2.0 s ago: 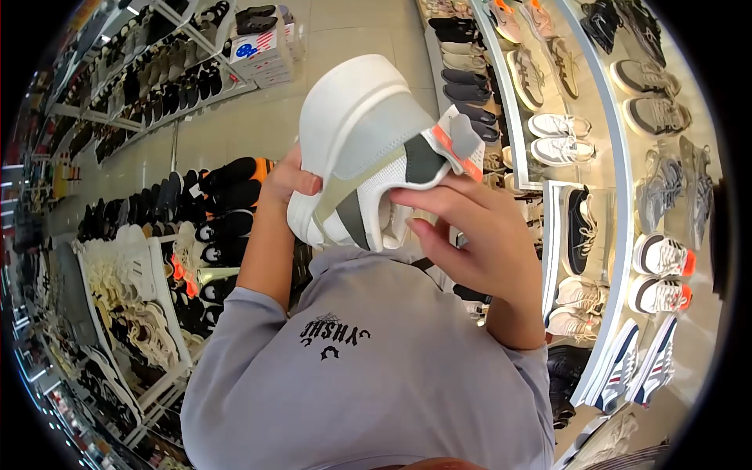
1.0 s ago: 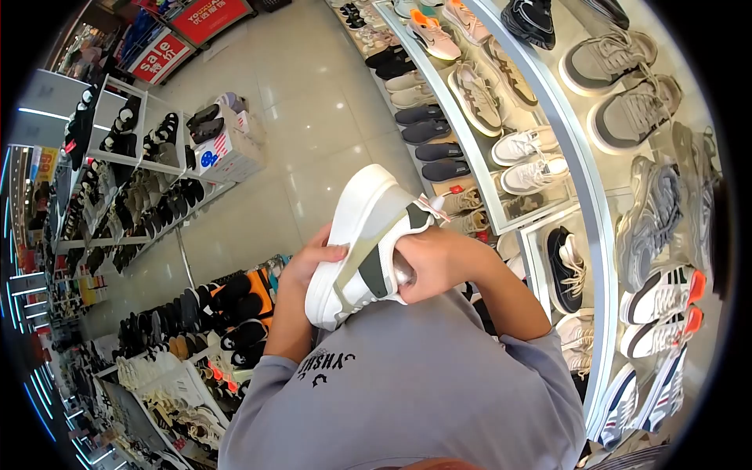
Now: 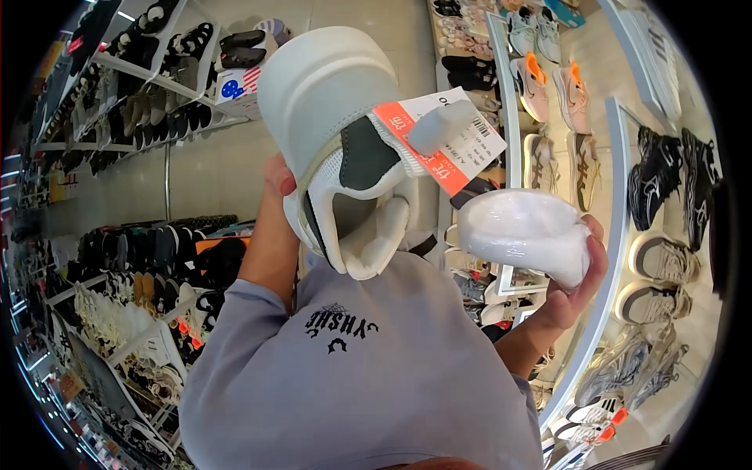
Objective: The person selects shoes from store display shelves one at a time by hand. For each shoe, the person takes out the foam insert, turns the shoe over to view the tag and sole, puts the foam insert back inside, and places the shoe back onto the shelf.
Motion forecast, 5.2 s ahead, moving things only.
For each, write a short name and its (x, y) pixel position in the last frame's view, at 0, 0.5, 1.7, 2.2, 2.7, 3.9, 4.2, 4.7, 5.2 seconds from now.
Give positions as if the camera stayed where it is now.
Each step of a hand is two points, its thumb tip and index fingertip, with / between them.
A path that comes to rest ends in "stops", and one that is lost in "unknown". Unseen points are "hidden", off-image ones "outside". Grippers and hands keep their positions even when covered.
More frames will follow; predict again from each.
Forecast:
white and green sneaker with price tag: (341, 153) (245, 65) outside outside outside outside (425, 39) (406, 159) (410, 382)
white foam shoe insert: (525, 233) (323, 52) hidden hidden hidden hidden hidden hidden hidden
left hand: (305, 152)/(352, 105) (206, 88)/(257, 44) outside outside outside outside/(454, 12) (451, 32)/(413, 87) (439, 177)/(374, 208) (447, 402)/(382, 411)
right hand: (557, 299)/(590, 232) (334, 83)/(435, 16) outside outside outside outside (374, 3)/(459, 38) (358, 137)/(417, 227) (389, 395)/(393, 438)

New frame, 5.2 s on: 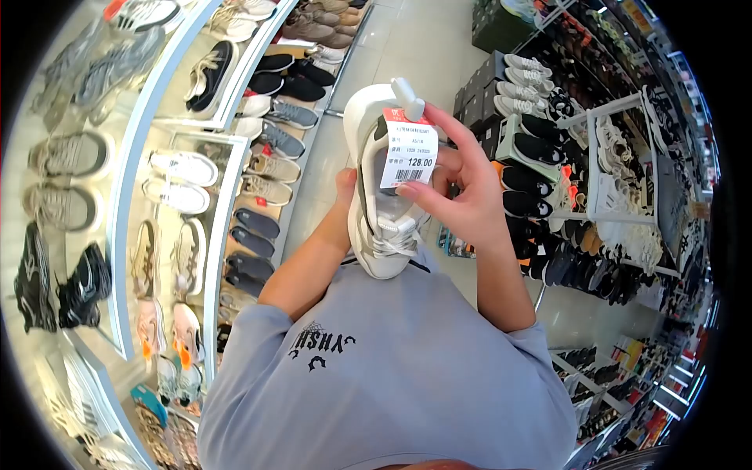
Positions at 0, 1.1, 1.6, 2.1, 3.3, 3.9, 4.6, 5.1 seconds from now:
white and green sneaker with price tag: (380, 186) (472, 6) outside outside outside outside outside outside
left hand: (338, 153)/(422, 132) outside/(479, 4) outside outside outside outside outside outside
right hand: (411, 192)/(425, 113) outside outside outside outside outside outside outside

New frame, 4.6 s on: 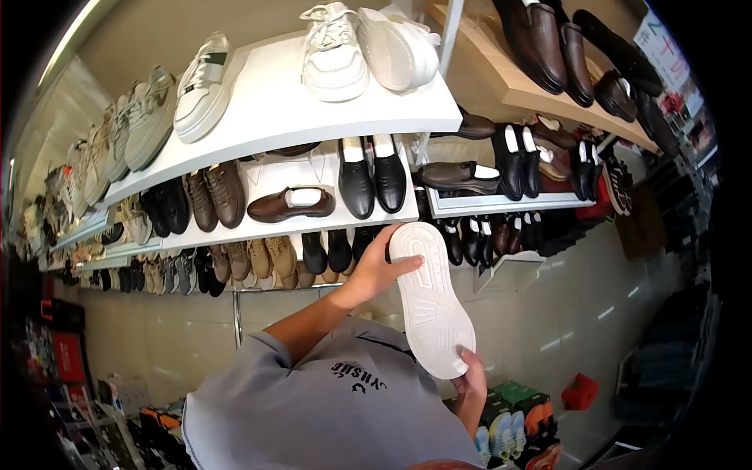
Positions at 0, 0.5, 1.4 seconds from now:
white and green sneaker with price tag: (430, 300) (390, 267) (224, 84)
left hand: (421, 260)/(412, 229) (311, 328)/(286, 305) (245, 390)/(247, 385)
right hand: (460, 351)/(455, 331) (464, 301)/(429, 274) (219, 106)/(258, 65)

